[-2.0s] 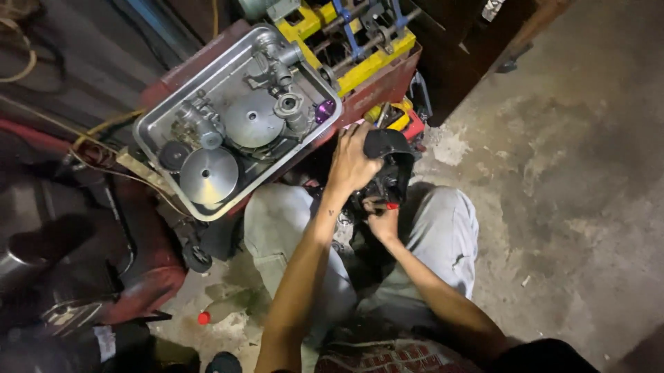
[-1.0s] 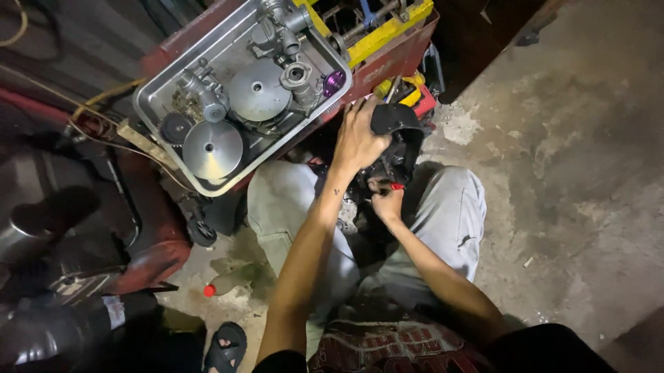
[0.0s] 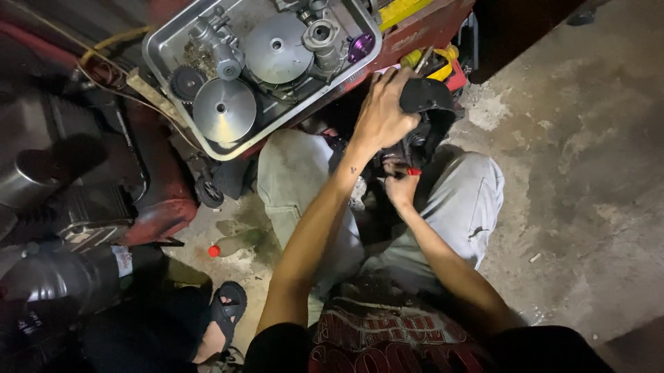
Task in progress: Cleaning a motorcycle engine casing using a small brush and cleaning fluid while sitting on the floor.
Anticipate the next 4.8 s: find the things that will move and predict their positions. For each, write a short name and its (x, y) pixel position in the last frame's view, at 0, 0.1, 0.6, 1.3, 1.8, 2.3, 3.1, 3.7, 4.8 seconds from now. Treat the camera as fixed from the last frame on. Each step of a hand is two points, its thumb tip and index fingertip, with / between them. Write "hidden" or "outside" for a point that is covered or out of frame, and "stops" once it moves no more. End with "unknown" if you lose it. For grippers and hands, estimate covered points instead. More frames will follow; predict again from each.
small wooden brush with red tip: (400, 170) (404, 165) (404, 165) (403, 164) (399, 167) (410, 162) (414, 166) (398, 171) (400, 166)

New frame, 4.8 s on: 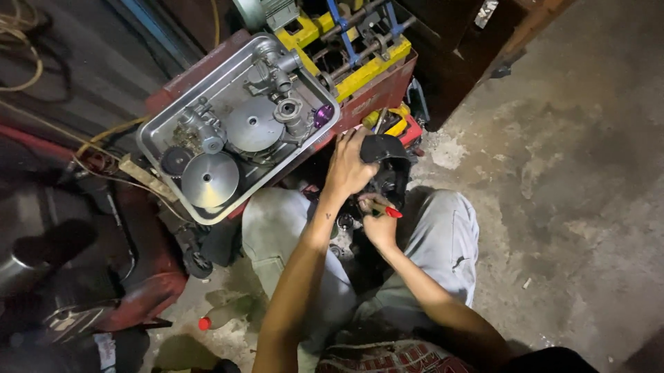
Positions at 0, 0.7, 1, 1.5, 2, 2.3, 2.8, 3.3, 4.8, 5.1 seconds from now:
small wooden brush with red tip: (378, 206) (380, 212) (378, 211) (376, 212) (381, 207) (378, 208) (387, 187) (391, 176) (378, 198) (378, 199)
black motorcycle engine casing: (376, 185) (378, 185) (379, 184) (379, 183) (377, 182) (377, 181) (376, 172) stops
left hand: (377, 165)/(376, 138) (375, 164)/(375, 135) (376, 163)/(378, 135) (375, 162)/(377, 135) (374, 161)/(376, 133) (376, 158)/(377, 130) (373, 156)/(372, 128) (369, 153)/(364, 124) (373, 155)/(370, 129) (371, 153)/(370, 130)
right hand: (362, 204)/(360, 200) (363, 206)/(361, 205) (366, 209)/(365, 208) (363, 210)/(362, 209) (364, 203)/(363, 202) (365, 210)/(367, 206) (379, 188)/(379, 184) (376, 175)/(374, 179) (363, 196)/(365, 196) (366, 200)/(367, 199)

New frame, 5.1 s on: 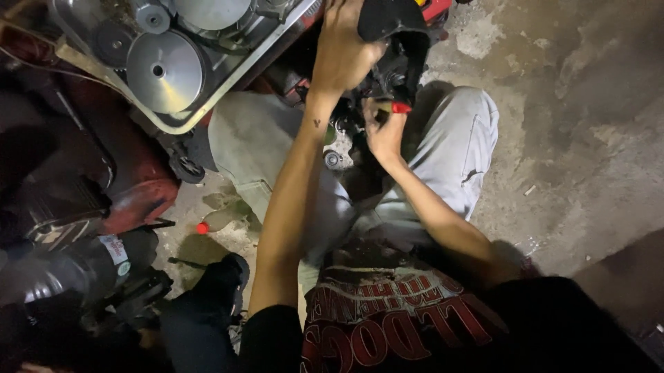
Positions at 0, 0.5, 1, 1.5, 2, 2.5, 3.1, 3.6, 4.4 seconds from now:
black motorcycle engine casing: (381, 74) (382, 76) (383, 82) stops
left hand: (380, 39)/outside (380, 48)/outside (387, 43)/outside (385, 49)/(384, 6) (382, 52)/(382, 7) (380, 50)/(379, 7) (380, 59)/(382, 11) (383, 55)/(386, 12) (382, 55)/(381, 8)
right hand: (368, 107)/(369, 106) (373, 118)/(371, 111) (372, 115)/(375, 115) (371, 116)/(374, 118) (370, 121)/(372, 118) (368, 116)/(368, 117) (365, 120)/(367, 121) (367, 121)/(368, 116) (365, 118)/(365, 115)

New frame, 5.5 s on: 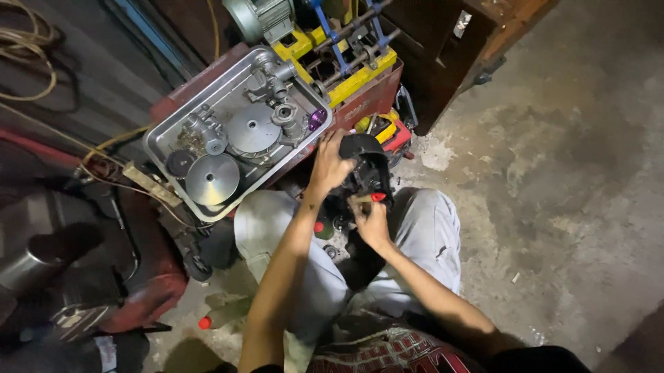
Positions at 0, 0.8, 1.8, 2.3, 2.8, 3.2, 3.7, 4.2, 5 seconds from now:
small wooden brush with red tip: (362, 199) (364, 203) (367, 201) (373, 184) (369, 185) (366, 186) (373, 183) (375, 184) (370, 204)
right hand: (354, 208)/(353, 202) (360, 214)/(358, 208) (360, 205)/(360, 204) (360, 190)/(362, 184) (359, 189)/(358, 184) (361, 189)/(358, 183) (363, 186)/(361, 182) (363, 189)/(363, 187) (363, 210)/(362, 207)

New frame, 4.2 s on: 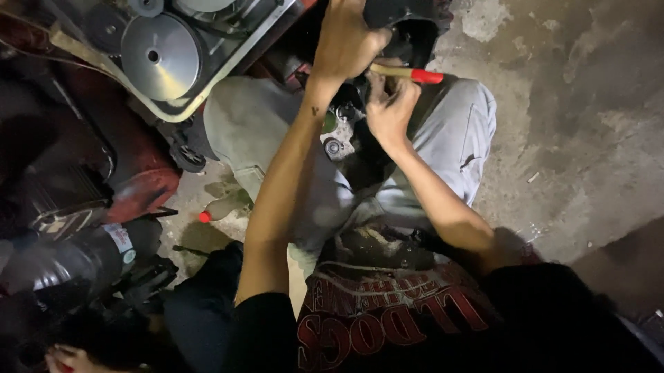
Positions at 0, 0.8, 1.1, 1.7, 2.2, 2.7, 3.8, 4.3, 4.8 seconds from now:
small wooden brush with red tip: (392, 72) (381, 98) (387, 89) (382, 91) (384, 97) (382, 97) (378, 92) (375, 98) (375, 101)
black motorcycle engine casing: (384, 58) (381, 65) (383, 62) (379, 74) stops
right hand: (375, 79)/(376, 76) (371, 107)/(371, 102) (373, 100)/(377, 92) (370, 98)/(372, 90) (369, 100)/(370, 100) (371, 105)/(370, 103) (364, 97)/(364, 96) stops

